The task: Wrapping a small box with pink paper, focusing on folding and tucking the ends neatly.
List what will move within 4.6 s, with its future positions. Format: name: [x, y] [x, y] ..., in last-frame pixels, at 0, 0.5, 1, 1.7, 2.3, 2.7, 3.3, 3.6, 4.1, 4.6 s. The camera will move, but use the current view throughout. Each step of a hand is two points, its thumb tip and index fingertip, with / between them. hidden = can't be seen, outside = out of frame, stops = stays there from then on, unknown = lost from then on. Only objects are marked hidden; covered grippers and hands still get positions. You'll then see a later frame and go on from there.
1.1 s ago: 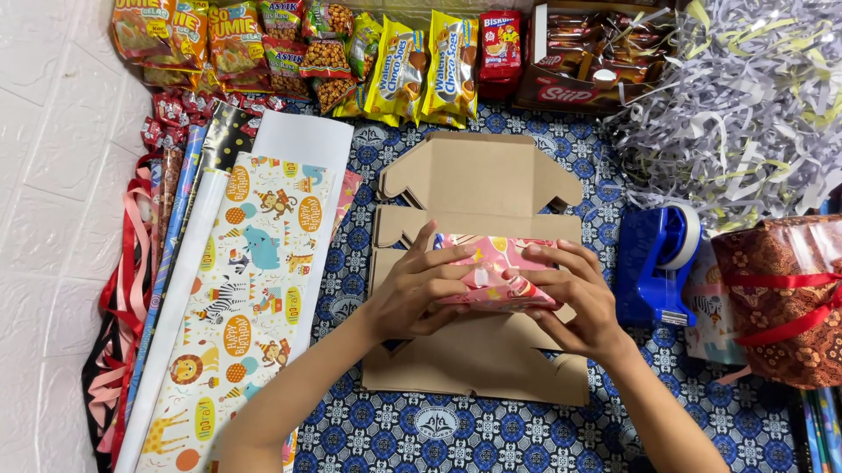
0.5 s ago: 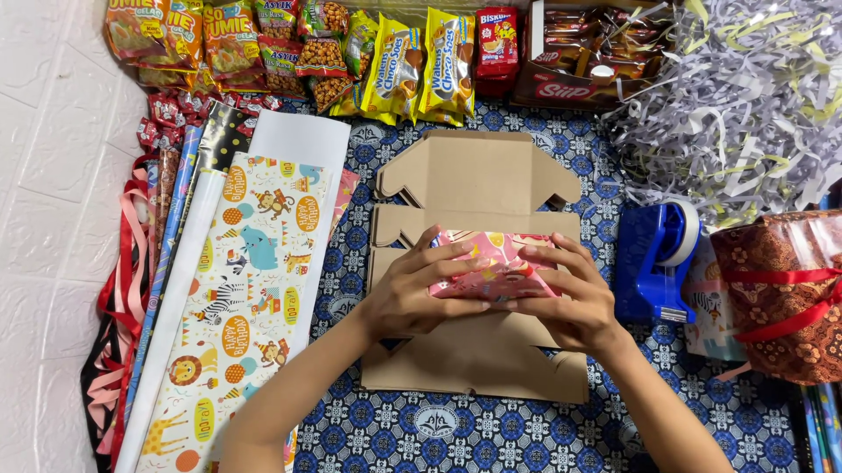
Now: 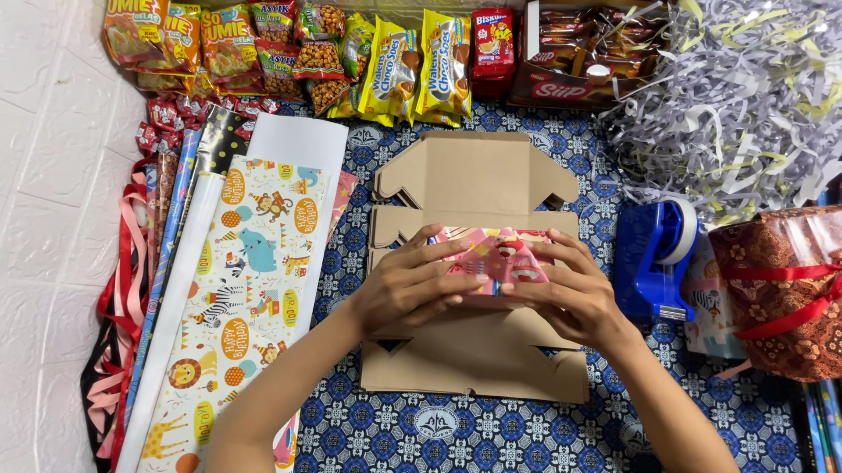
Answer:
left hand: [459, 298]/[485, 285] [462, 294]/[480, 271] [466, 292]/[486, 265] [466, 288]/[480, 260] [464, 293]/[485, 243] [465, 301]/[485, 237] [466, 307]/[486, 230] stops
right hand: [525, 296]/[509, 289] [524, 290]/[508, 283] [530, 279]/[507, 276] [535, 271]/[506, 265] [536, 273]/[499, 239] [536, 277]/[501, 238] [533, 276]/[505, 225] [531, 277]/[500, 234] [509, 309]/[505, 237] [515, 301]/[507, 230]

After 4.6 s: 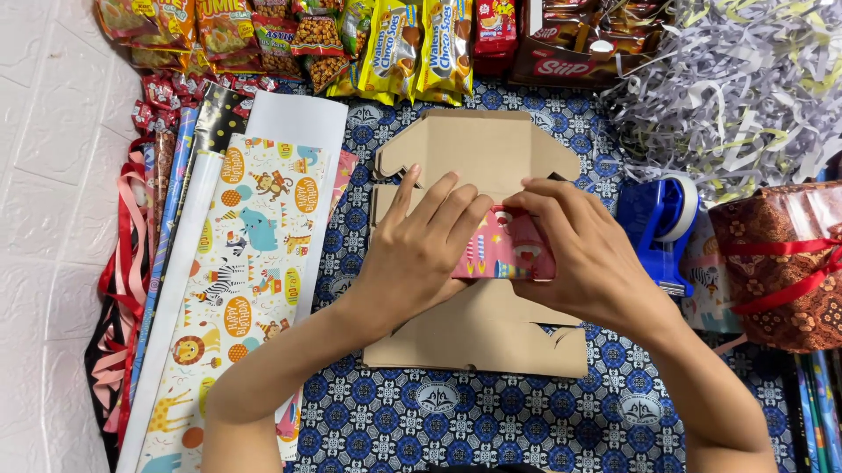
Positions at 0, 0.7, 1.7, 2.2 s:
small box wrapped in pink birthday paper: [495, 243] [466, 203] stops
left hand: [467, 257]/[486, 201] [462, 269]/[473, 259] [458, 279]/[473, 265] [479, 269]/[466, 257]
right hand: [517, 274]/[510, 202] [486, 269]/[481, 262] [494, 284]/[481, 268] [507, 281]/[488, 270]

